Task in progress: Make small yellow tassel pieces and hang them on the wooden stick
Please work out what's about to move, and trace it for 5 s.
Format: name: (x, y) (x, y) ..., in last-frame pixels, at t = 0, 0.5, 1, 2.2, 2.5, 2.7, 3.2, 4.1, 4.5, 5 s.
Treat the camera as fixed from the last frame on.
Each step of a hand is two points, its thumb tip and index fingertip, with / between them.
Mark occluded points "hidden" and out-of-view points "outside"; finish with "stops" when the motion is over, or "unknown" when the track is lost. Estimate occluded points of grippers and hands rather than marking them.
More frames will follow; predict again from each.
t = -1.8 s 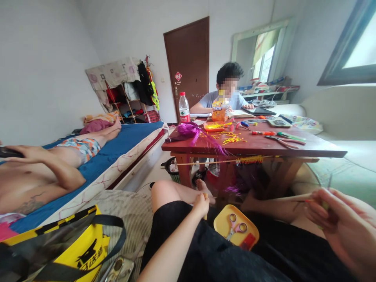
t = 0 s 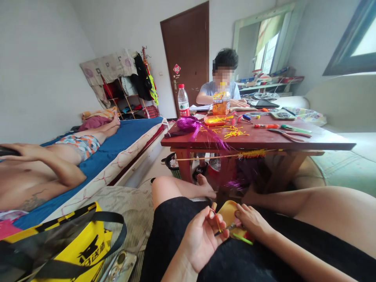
pink-handled scissors: (233, 226) (259, 251) (250, 248) (259, 242) (261, 227) (265, 226) (268, 226) (263, 222) (257, 227) (252, 208)
small yellow tassel piece: (212, 213) (217, 217) (220, 220) (223, 218) (228, 210) (229, 209) (229, 208) hidden hidden (213, 191)
left hand: (210, 207)/(210, 219) (215, 209)/(216, 225) (221, 216)/(221, 230) (220, 215)/(221, 224) (225, 207)/(225, 213) (229, 206)/(229, 212) (229, 206)/(228, 212) unknown
right hand: (238, 218)/(237, 219) (254, 252)/(254, 253) (242, 253)/(239, 254) (240, 247)/(234, 248) (242, 228)/(249, 245) (244, 227)/(248, 242) (244, 226)/(249, 242) (239, 223)/(247, 238) (237, 221)/(246, 241) (245, 218)/(248, 216)

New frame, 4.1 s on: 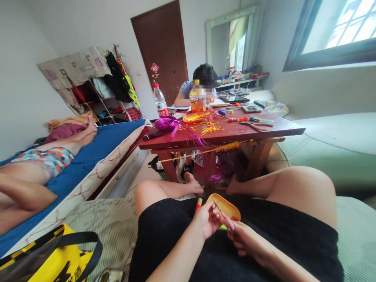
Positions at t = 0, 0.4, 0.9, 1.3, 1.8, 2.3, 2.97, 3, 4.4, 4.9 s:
pink-handled scissors: (226, 219) (225, 223) (224, 204) (216, 206) (216, 214) stops
red lighter: (234, 219) (234, 219) (234, 219) (229, 218) (223, 218) (214, 222) (214, 222) (214, 221) (214, 238) (215, 239)
small yellow tassel piece: hidden hidden (194, 191) (191, 204) (195, 212) (202, 221) (205, 224) stops
right hand: (221, 217)/(229, 230) (220, 216)/(229, 234) (228, 211)/(230, 208) (222, 217)/(220, 211) (220, 217)/(220, 213) (223, 222)/(220, 227) (213, 220)/(213, 229) (216, 217)/(213, 230) (218, 219)/(219, 239) (218, 218)/(219, 239)

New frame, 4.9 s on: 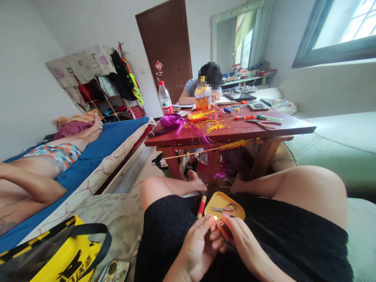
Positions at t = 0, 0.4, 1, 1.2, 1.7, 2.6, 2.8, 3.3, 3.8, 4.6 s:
red lighter: (224, 231) (224, 230) (226, 229) (232, 215) hidden hidden hidden hidden hidden hidden
small yellow tassel piece: (213, 219) (213, 218) (214, 217) (212, 220) (207, 215) (218, 218) (217, 217) (216, 220) (174, 179) (164, 161)
left hand: (214, 216)/(213, 229) (214, 215)/(212, 229) (211, 216)/(211, 233) (211, 217)/(212, 233) (203, 213)/(205, 224) (217, 217)/(216, 224) (217, 214)/(214, 222) (217, 214)/(214, 223) (174, 178)/(176, 181) (164, 159)/(167, 159)
right hand: (224, 214)/(225, 234) (225, 213)/(223, 230) (226, 217)/(223, 234) (229, 200)/(220, 218) (216, 209)/(215, 217) (216, 221)/(217, 226) (216, 220)/(214, 221) (216, 217)/(217, 224) (212, 218)/(214, 221) (214, 225)/(214, 228)

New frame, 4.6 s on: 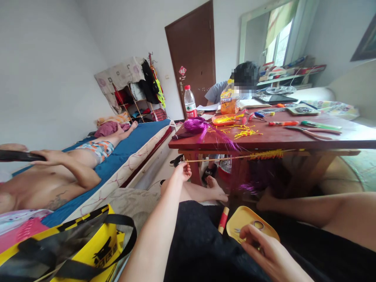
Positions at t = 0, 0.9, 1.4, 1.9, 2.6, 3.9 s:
small yellow tassel piece: (186, 162) (217, 162) hidden hidden hidden hidden
left hand: (186, 159)/(189, 160) (213, 158)/(214, 158) unknown
right hand: (242, 241)/(242, 244) (245, 250)/(244, 253) unknown

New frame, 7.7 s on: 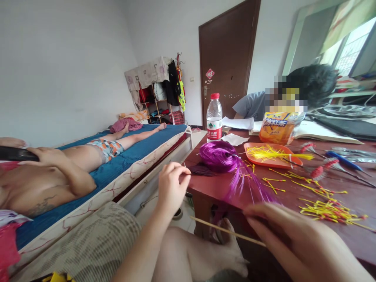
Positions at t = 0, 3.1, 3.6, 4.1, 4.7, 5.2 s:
thin purple thread strand: (214, 188) outside hidden hidden hidden hidden
left hand: (189, 177)/(192, 178) outside unknown

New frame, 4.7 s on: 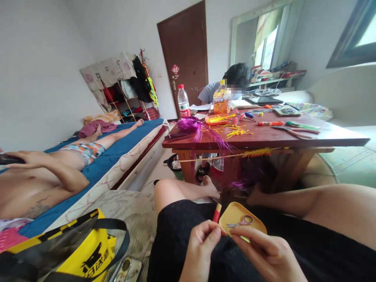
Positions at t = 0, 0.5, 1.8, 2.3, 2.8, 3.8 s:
left hand: (221, 228)/(225, 236) (218, 227)/(223, 239) (224, 230)/(227, 245) (224, 228)/(226, 246) (223, 229)/(224, 246) (217, 226)/(219, 246)
right hand: (233, 240)/(228, 235) (238, 237)/(231, 238) (234, 238)/(229, 243) (234, 237)/(230, 244) (231, 239)/(228, 245) (231, 233)/(226, 234)

